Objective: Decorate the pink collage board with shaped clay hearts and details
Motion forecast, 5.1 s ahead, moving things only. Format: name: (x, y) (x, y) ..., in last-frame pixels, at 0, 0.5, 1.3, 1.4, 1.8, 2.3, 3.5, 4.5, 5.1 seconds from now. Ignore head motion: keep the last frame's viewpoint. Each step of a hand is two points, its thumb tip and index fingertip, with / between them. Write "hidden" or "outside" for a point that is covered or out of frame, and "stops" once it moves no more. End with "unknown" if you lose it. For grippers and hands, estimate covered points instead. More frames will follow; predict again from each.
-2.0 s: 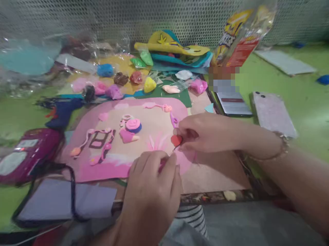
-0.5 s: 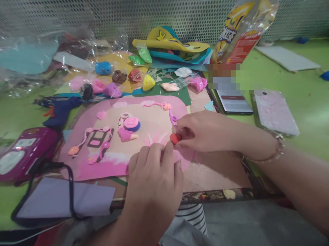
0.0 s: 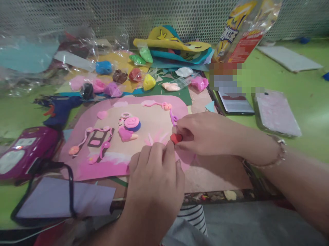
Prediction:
left hand: (172, 162)/(173, 145) (172, 167)/(173, 145) (179, 168)/(174, 145) (179, 169)/(174, 145) (179, 170)/(176, 146) (184, 172)/(178, 148) (130, 188)/(133, 154) (177, 188)/(177, 169) (175, 190)/(176, 171)
right hand: (180, 143)/(188, 142) (188, 140)/(191, 141) (189, 140)/(190, 142) (189, 139)/(190, 141) (185, 141)/(188, 141) (182, 141)/(188, 139) unknown

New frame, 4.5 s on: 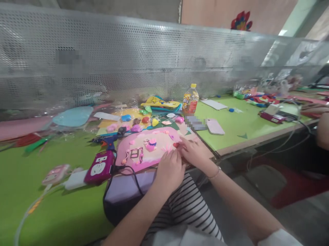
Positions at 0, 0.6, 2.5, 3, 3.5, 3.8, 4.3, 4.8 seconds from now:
black clay in clear plastic bag: (122, 131) (122, 131) hidden (149, 151) (168, 188) (174, 201) (176, 206) (176, 212)
left hand: (185, 164)/(183, 155) (185, 167)/(182, 157) (130, 129)/(126, 124) (158, 152)/(153, 140) (173, 198)/(171, 180) (178, 211)/(179, 194) (183, 221)/(179, 198) (182, 227)/(180, 207)
right hand: (183, 148)/(179, 137) (181, 147)/(176, 139) (182, 146)/(186, 128) (193, 156)/(186, 150) (183, 190)/(180, 192) (176, 205)/(176, 209) (179, 207)/(182, 215) (175, 216)/(180, 222)

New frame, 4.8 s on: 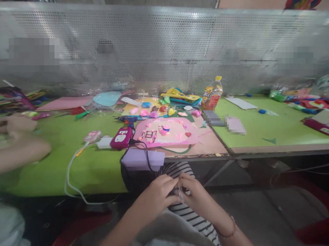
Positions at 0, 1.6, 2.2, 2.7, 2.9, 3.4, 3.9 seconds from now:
pink collage board: (166, 132) (168, 132) (173, 133) (180, 133) (181, 133) (181, 129) (181, 129)
black clay in clear plastic bag: (177, 190) (126, 112) stops
left hand: (180, 201)/(181, 185) (151, 128)/(151, 122) (153, 138)/(153, 134) (160, 143)/(162, 138) (163, 144)/(163, 137) (170, 134)/(169, 123) (151, 141)/(167, 127)
right hand: (176, 190)/(179, 197) (192, 128)/(193, 126) (194, 124)/(194, 122) (205, 117)/(200, 118) (204, 115)/(200, 116) (203, 132)/(193, 129) (176, 181)/(167, 158)

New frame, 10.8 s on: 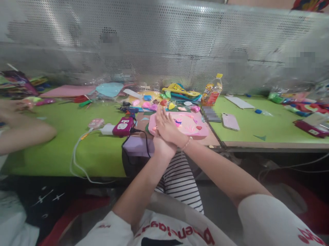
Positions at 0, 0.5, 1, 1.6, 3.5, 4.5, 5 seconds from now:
thin black clay strand: hidden hidden (157, 134) (155, 140) (144, 110) hidden hidden

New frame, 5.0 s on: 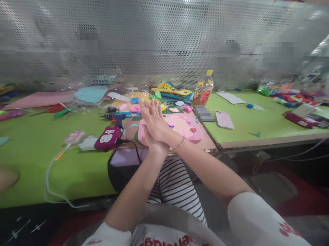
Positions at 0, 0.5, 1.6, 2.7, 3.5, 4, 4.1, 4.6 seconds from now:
thin black clay strand: hidden hidden (165, 107) (182, 114) (191, 120) stops
left hand: (145, 124)/(153, 110) (143, 120)/(159, 114) (163, 112)/(163, 112) (183, 116)/(184, 118) (190, 136)/(192, 131) (190, 139)/(191, 136) stops
right hand: (143, 113)/(139, 99) (149, 89)/(144, 98) (167, 85)/(161, 92) (183, 108)/(183, 110) (187, 117)/(186, 118) (187, 119)/(187, 120) stops

